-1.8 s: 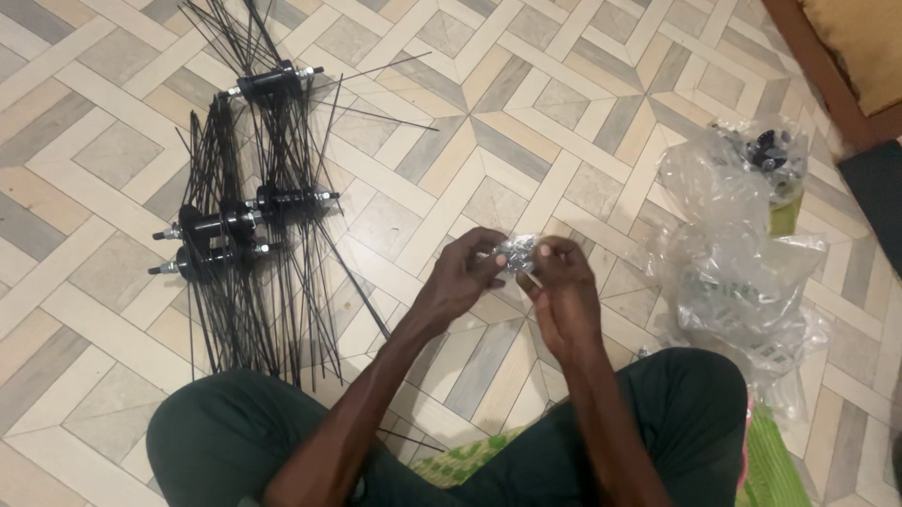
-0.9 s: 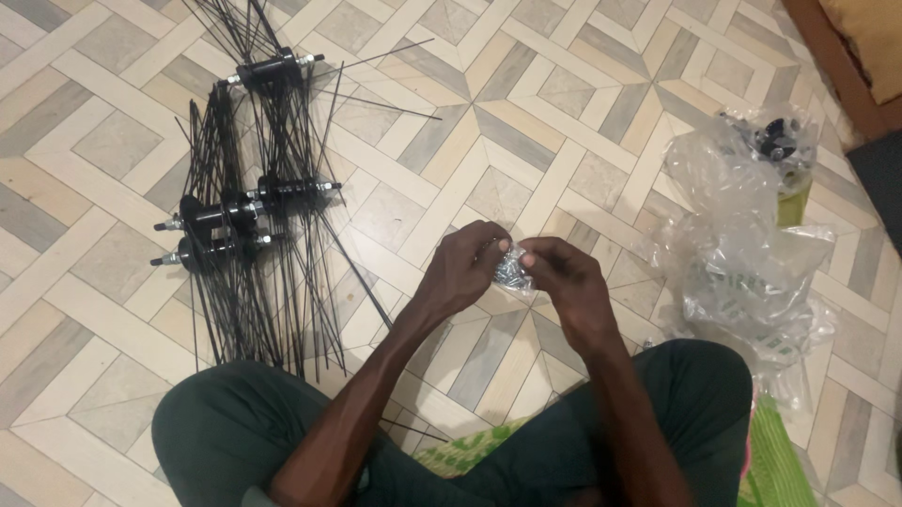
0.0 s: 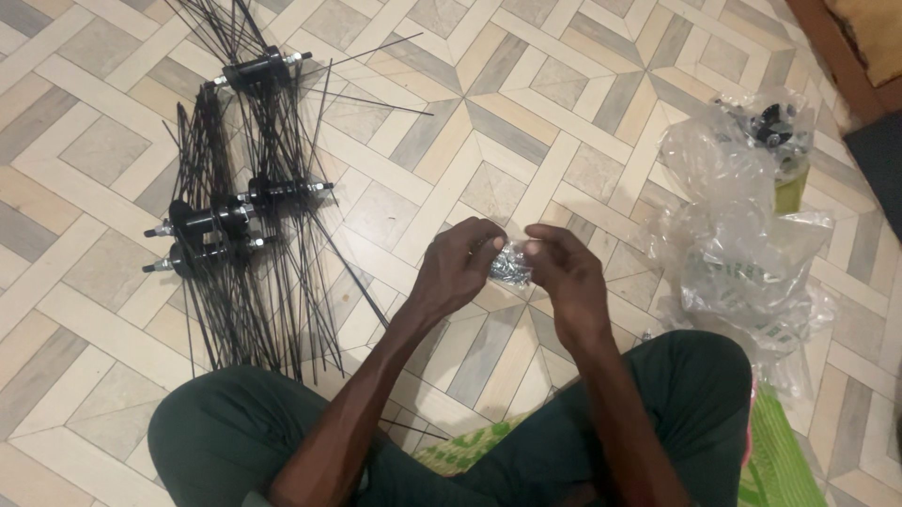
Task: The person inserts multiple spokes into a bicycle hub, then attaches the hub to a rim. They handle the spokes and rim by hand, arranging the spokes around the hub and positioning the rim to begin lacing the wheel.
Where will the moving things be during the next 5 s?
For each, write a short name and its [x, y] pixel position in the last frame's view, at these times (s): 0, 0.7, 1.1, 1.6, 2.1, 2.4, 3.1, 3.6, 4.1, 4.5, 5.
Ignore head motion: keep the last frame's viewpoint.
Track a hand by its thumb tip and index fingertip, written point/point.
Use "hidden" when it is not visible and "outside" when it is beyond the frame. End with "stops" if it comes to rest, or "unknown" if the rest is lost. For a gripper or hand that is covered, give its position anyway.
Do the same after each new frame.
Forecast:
small clear plastic packet: [512, 262] [511, 272] [503, 275] [504, 267] [502, 246] [507, 261] [509, 257] [507, 263] [503, 261] [504, 255] [511, 250]
bunch of silver spoke nipples: [512, 263] [513, 277] [503, 278] [504, 274] [505, 271] [505, 269] hidden hidden [499, 279] stops
left hand: [500, 241]/[500, 238] [506, 261]/[503, 258] [503, 246]/[503, 258] [510, 266]/[510, 255] [501, 245]/[497, 244] [498, 283]/[500, 249] [513, 256]/[501, 239] [502, 247]/[501, 246] [500, 240]/[493, 242] [501, 242]/[496, 236] [496, 235]/[491, 233]
right hand: [533, 247]/[529, 240] [520, 262]/[516, 259] [514, 252]/[510, 247] [504, 249]/[502, 246] [570, 224]/[586, 196] [539, 241]/[507, 242] [528, 236]/[516, 236] [516, 237]/[502, 232] [508, 241]/[485, 235] [506, 245]/[483, 234] [515, 245]/[500, 233]

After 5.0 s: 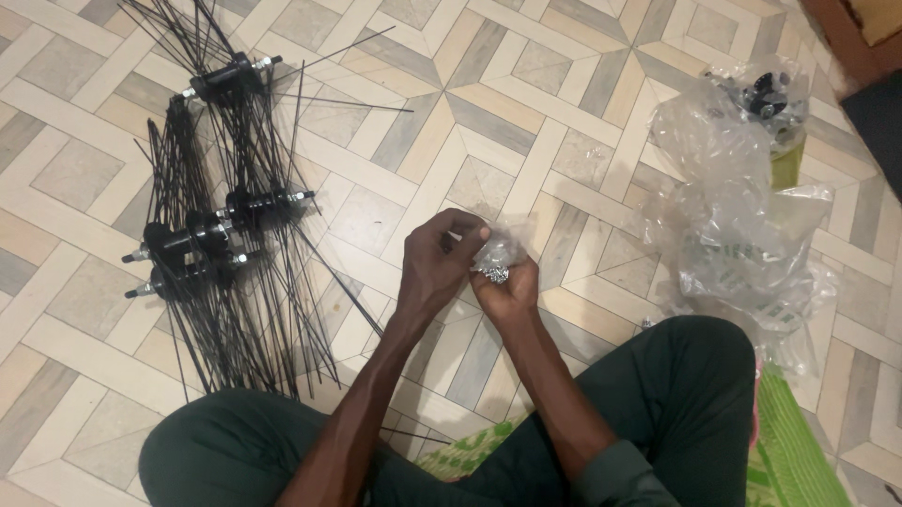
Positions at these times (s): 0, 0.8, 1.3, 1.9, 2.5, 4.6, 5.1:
small clear plastic packet: [503, 245] [455, 235] [462, 236] [470, 228] [447, 234] hidden hidden
bunch of silver spoke nipples: [496, 272] [542, 290] [805, 422] hidden hidden [758, 487] [758, 487]
left hand: [486, 231]/[481, 229] [420, 227]/[426, 233] [427, 227]/[432, 234] [441, 226]/[445, 229] [413, 239]/[418, 242] unknown
right hand: [509, 238]/[492, 226] [548, 246]/[538, 278] [843, 386]/[811, 409] [753, 443]/[754, 478] [759, 453]/[763, 458] unknown

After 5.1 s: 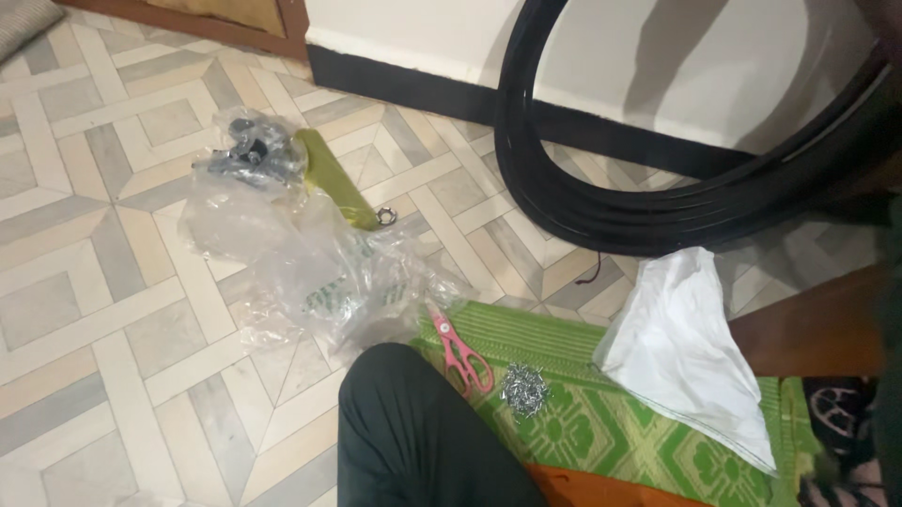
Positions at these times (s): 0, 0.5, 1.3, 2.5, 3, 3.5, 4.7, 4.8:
pink scissors: [459, 352] [459, 352] [472, 362] [634, 265] [628, 237] [639, 236] [548, 396] [540, 401]
black bicycle rim: [691, 85] [691, 85] [691, 85] [696, 104] [672, 113] [655, 114] [666, 98] [695, 62]
right hand: [797, 49]/[809, 21] [765, 57]/[777, 39] [471, 400]/[475, 392] [628, 292]/[609, 285] [607, 241]/[601, 257] [627, 236]/[614, 257] [556, 439]/[565, 422] [546, 436]/[555, 417]

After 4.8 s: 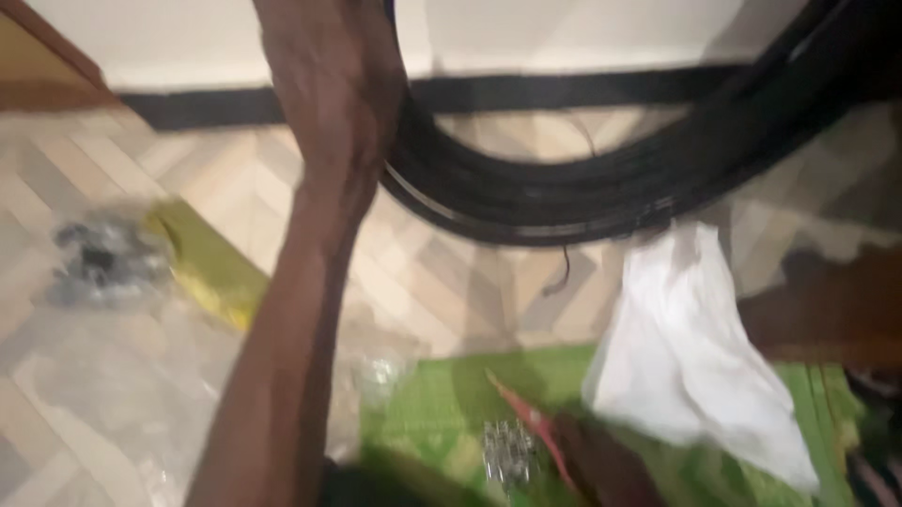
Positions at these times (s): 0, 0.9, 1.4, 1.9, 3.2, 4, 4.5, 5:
black bicycle rim: [599, 63] [614, 58] [577, 31] [438, 75] outside outside outside outside
large crumpled clear plastic bag: [155, 387] [155, 387] [155, 387] [155, 387] [155, 387] [234, 301] [233, 223] [148, 493]
left hand: [367, 15]/outside [343, 33]/outside [274, 167]/[259, 129] outside outside outside outside outside
right hand: [557, 441]/[563, 415] [572, 371]/[599, 339] [737, 185]/[751, 176] [675, 119]/[680, 95] [263, 348]/[275, 342] [231, 246]/[246, 268] [274, 209]/[281, 185] outside

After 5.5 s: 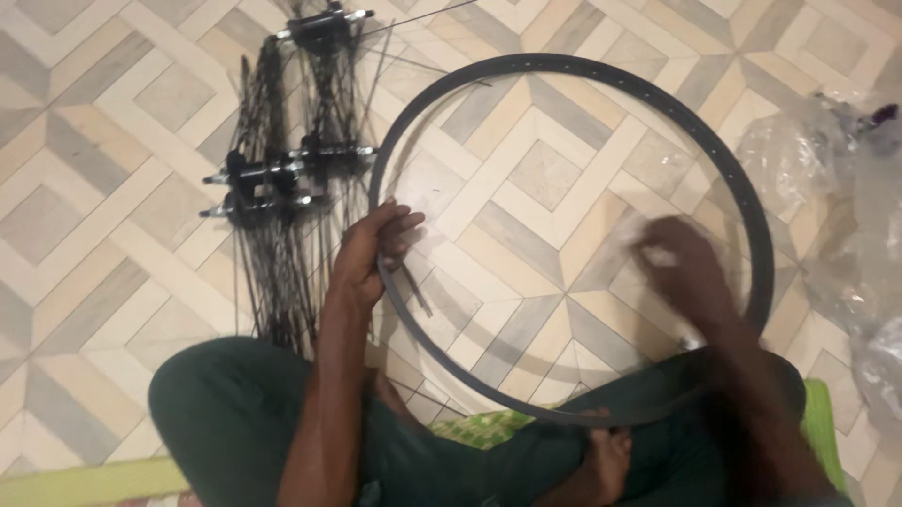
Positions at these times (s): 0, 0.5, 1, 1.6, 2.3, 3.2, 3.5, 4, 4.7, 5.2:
black bicycle rim: [572, 239] [588, 240] [601, 241] [601, 233] [593, 214] [607, 227] [582, 233] [528, 226] [528, 236] [528, 236]
black bicycle hub with spokes: [323, 27] [323, 27] [323, 27] [326, 29] [333, 30] outside outside [650, 73] [637, 122] [601, 175]
left hand: [393, 208]/[403, 210] [406, 207]/[385, 205] [417, 213]/[371, 216] [431, 221]/[424, 222] [439, 220]/[438, 220] [434, 223]/[435, 216] [422, 213]/[421, 216] [373, 223]/[377, 225] [461, 228]/[485, 227] [462, 140]/[545, 121]
right hand: [646, 250]/[655, 240] [673, 299]/[683, 273] [528, 381]/[519, 373] [329, 64]/[375, 31] [331, 51]/[363, 0] outside [517, 10]/outside [673, 163]/[706, 66] [649, 196]/[666, 133] [616, 257]/[620, 225]

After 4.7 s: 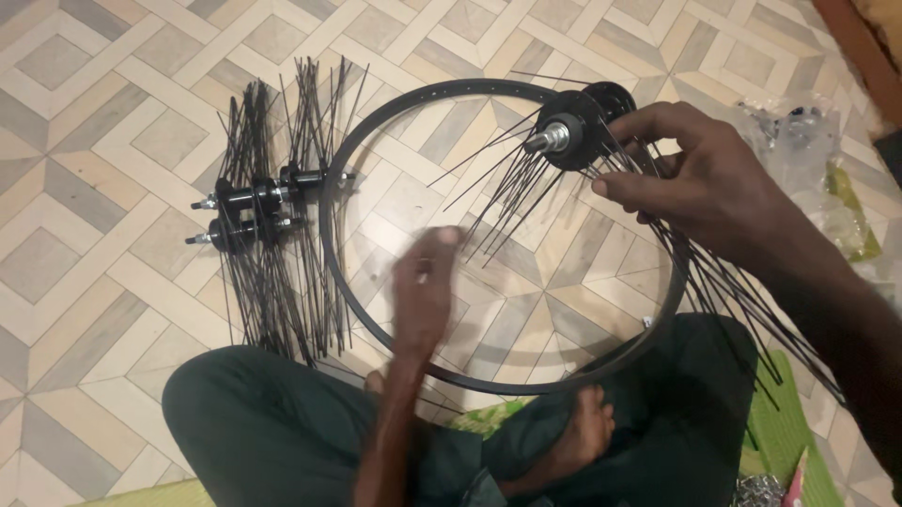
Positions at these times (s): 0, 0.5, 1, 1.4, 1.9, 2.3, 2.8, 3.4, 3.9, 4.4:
black bicycle hub with spokes: [581, 125] [557, 173] [518, 173] [522, 168] [591, 121] [596, 98] [519, 168] [515, 188] [521, 187] [528, 194]
left hand: [444, 235]/[465, 235] [438, 158]/[509, 138] [453, 121]/[454, 125] [455, 89]/[463, 93] outside outside [473, 99]/[475, 104] [477, 123]/[481, 140] [517, 311]/[501, 326] [576, 376]/[552, 391]
right hand: [602, 190]/[611, 138] [581, 244]/[582, 218] [579, 324]/[566, 335] [550, 331]/[551, 323] [531, 263]/[616, 169] [530, 258]/[524, 231] [541, 322]/[535, 309] [534, 328]/[532, 326] [540, 316]/[540, 315] [556, 314]/[554, 315]

